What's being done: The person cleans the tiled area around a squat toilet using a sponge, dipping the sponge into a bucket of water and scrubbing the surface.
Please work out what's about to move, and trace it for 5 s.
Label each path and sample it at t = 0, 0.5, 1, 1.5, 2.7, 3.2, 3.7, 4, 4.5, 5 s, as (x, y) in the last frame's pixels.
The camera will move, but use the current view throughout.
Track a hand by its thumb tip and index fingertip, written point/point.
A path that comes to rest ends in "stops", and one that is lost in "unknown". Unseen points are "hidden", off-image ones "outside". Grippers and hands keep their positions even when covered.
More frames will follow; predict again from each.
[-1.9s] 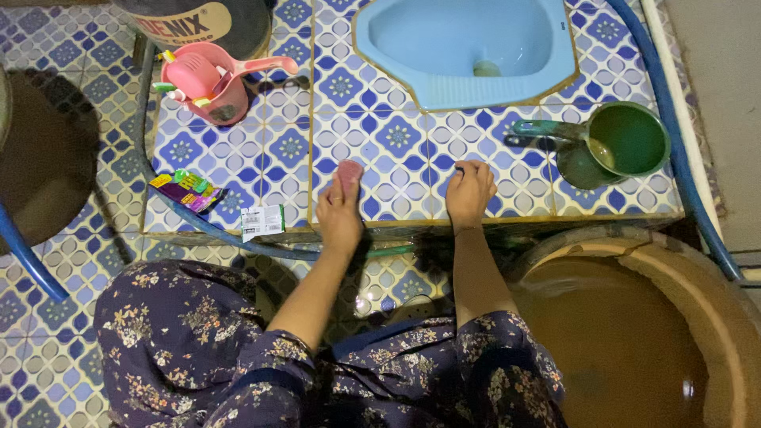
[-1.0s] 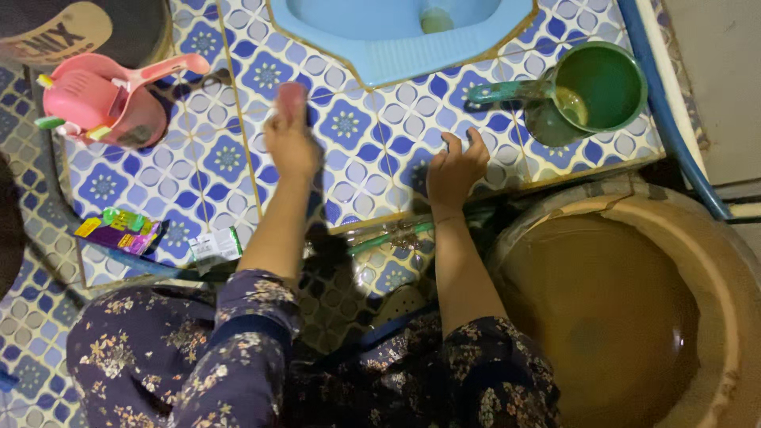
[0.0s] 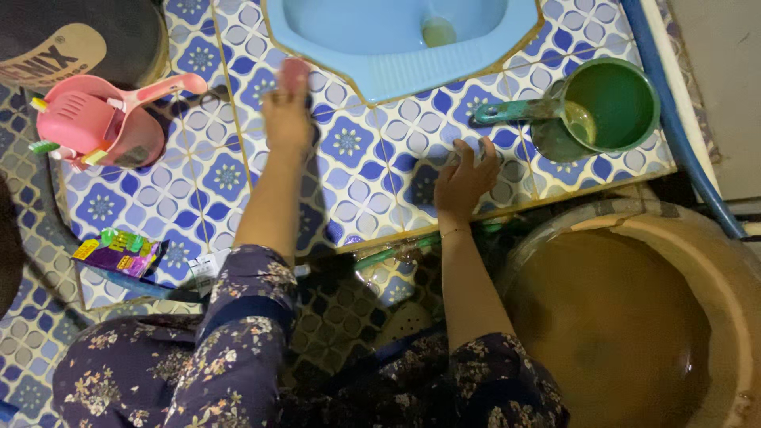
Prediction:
pink scrubbing sponge: (293, 78) (285, 133) (276, 191) (356, 224) (477, 167) (364, 173) (419, 156) (317, 196) (478, 156) (332, 191)
left hand: (299, 111)/(305, 76) (433, 222)/(439, 197) (287, 219)/(282, 188) (351, 255)/(366, 227) (307, 229)/(297, 206) (317, 237)/(307, 215) (314, 243)/(309, 222) stops
right hand: (457, 166)/(459, 142) (461, 166)/(466, 143) (446, 171)/(448, 153) (409, 173)/(405, 163) (452, 179)/(484, 148) (373, 184)/(346, 169) (411, 161)/(402, 154) (337, 211)/(308, 195) (470, 168)/(473, 144) (344, 203)/(314, 197)

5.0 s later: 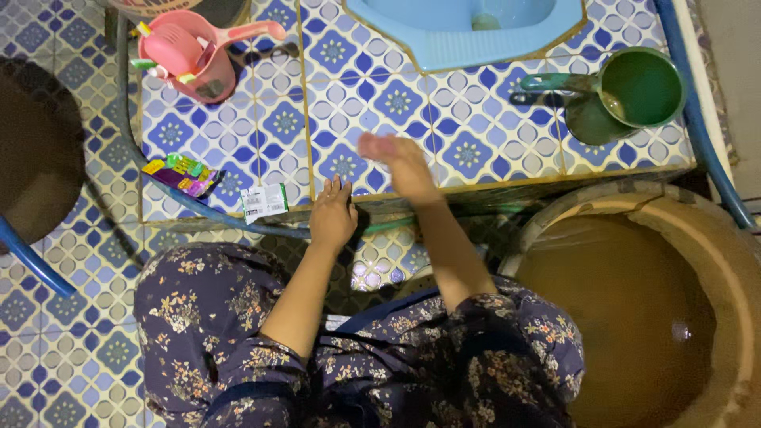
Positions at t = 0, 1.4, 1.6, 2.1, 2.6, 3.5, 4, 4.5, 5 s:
pink scrubbing sponge: (378, 147) (484, 131) (393, 139) (476, 128) (422, 134) (468, 124) (446, 129) (374, 160) (367, 159)
left hand: (350, 206)/(347, 182) (351, 206)/(347, 182) (350, 207)/(345, 182) (351, 206)/(347, 182) (350, 205)/(346, 181) (347, 203)/(345, 182) (348, 203)/(346, 180) (348, 202)/(347, 182) (386, 188)/(369, 155)
right hand: (387, 161)/(361, 150) (480, 129)/(479, 124) (388, 140)/(381, 136) (464, 140)/(480, 123) (425, 160)/(418, 127) (468, 118)/(467, 114) (439, 127)/(443, 127) (374, 174)/(374, 147) (432, 159)/(435, 142)

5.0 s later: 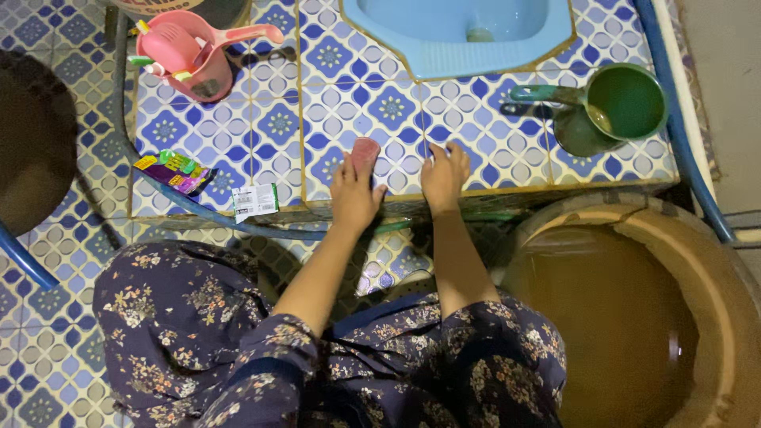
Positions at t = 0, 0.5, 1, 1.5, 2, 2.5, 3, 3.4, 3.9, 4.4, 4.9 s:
pink scrubbing sponge: (363, 158) (312, 169) (376, 185) (324, 166) (341, 166) (345, 169) (380, 179) (318, 152) (389, 190) (324, 178) (296, 209)
left hand: (380, 187)/(364, 154) (318, 194)/(320, 173) (368, 212)/(378, 191) (326, 193)/(328, 169) (345, 192)/(347, 169) (343, 192)/(350, 170) (370, 204)/(381, 181) (320, 181)/(324, 155) (375, 215)/(390, 193) (325, 207)/(330, 182) (309, 232)/(299, 206)

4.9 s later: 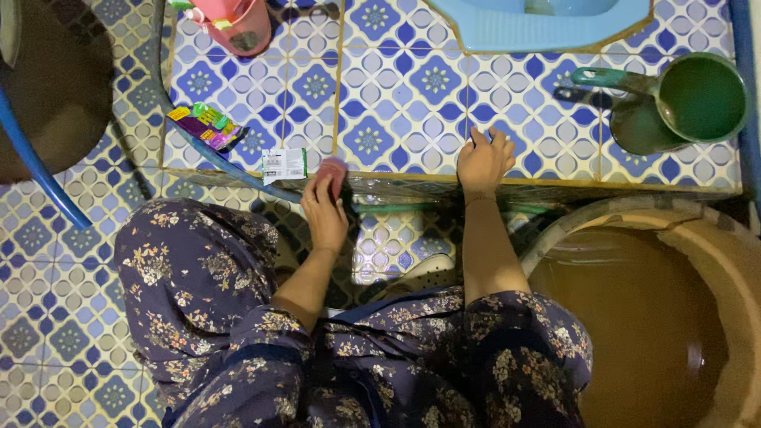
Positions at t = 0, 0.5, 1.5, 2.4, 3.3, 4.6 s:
pink scrubbing sponge: (329, 180) (381, 181) (359, 125) (386, 129) (402, 132) (442, 130)
left hand: (339, 204)/(333, 176) (368, 210)/(392, 181) (357, 155)/(365, 122) (376, 156)/(387, 121) (392, 162)/(404, 128) (430, 154)/(449, 128)
right hand: (470, 144)/(472, 129) (472, 144)/(471, 130) (471, 146)/(472, 131) (469, 146)/(471, 132) (468, 149)/(480, 134) (471, 154)/(491, 136)

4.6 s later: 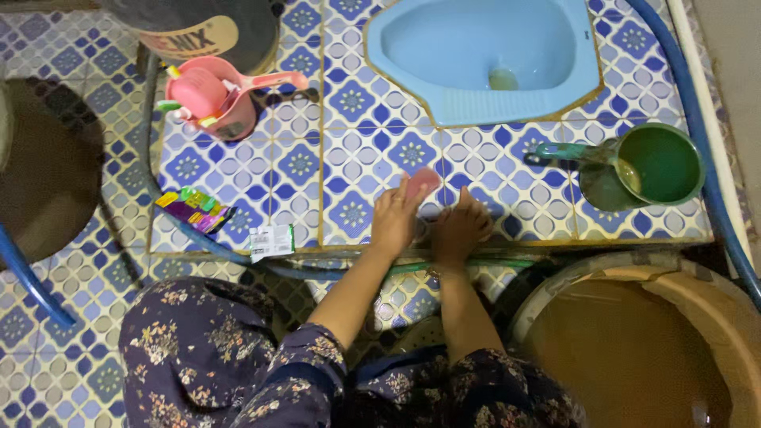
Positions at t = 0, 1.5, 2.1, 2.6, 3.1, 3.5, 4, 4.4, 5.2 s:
pink scrubbing sponge: (420, 187) (401, 188) (483, 180) (438, 177) (436, 174) (435, 176) (442, 179) (425, 178) (388, 184)
left hand: (411, 210)/(426, 185) (370, 228)/(355, 199) stops
right hand: (451, 206)/(468, 189) (411, 207)/(387, 184) (472, 202)/(481, 162) (429, 180)/(428, 168) (438, 196)/(424, 171) (433, 204)/(419, 172) (439, 205)/(426, 172) (429, 193)/(410, 171) (402, 212)/(379, 185)

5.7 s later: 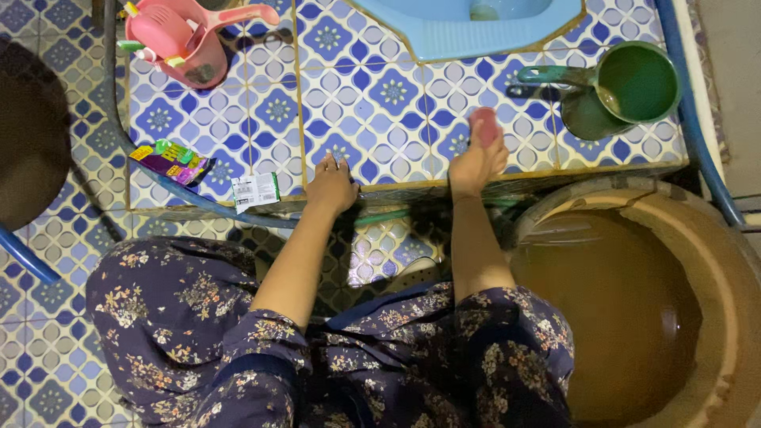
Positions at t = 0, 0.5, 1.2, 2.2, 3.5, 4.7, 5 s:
pink scrubbing sponge: (484, 128) (375, 141) (415, 130) (378, 137) (404, 85) (455, 110) (490, 139)
right hand: (466, 160)/(482, 121) (390, 175)/(363, 146) (418, 160)/(401, 132) (398, 167)/(367, 139) (398, 92)/(393, 75) (456, 135)/(440, 102) (476, 156)/(481, 129)

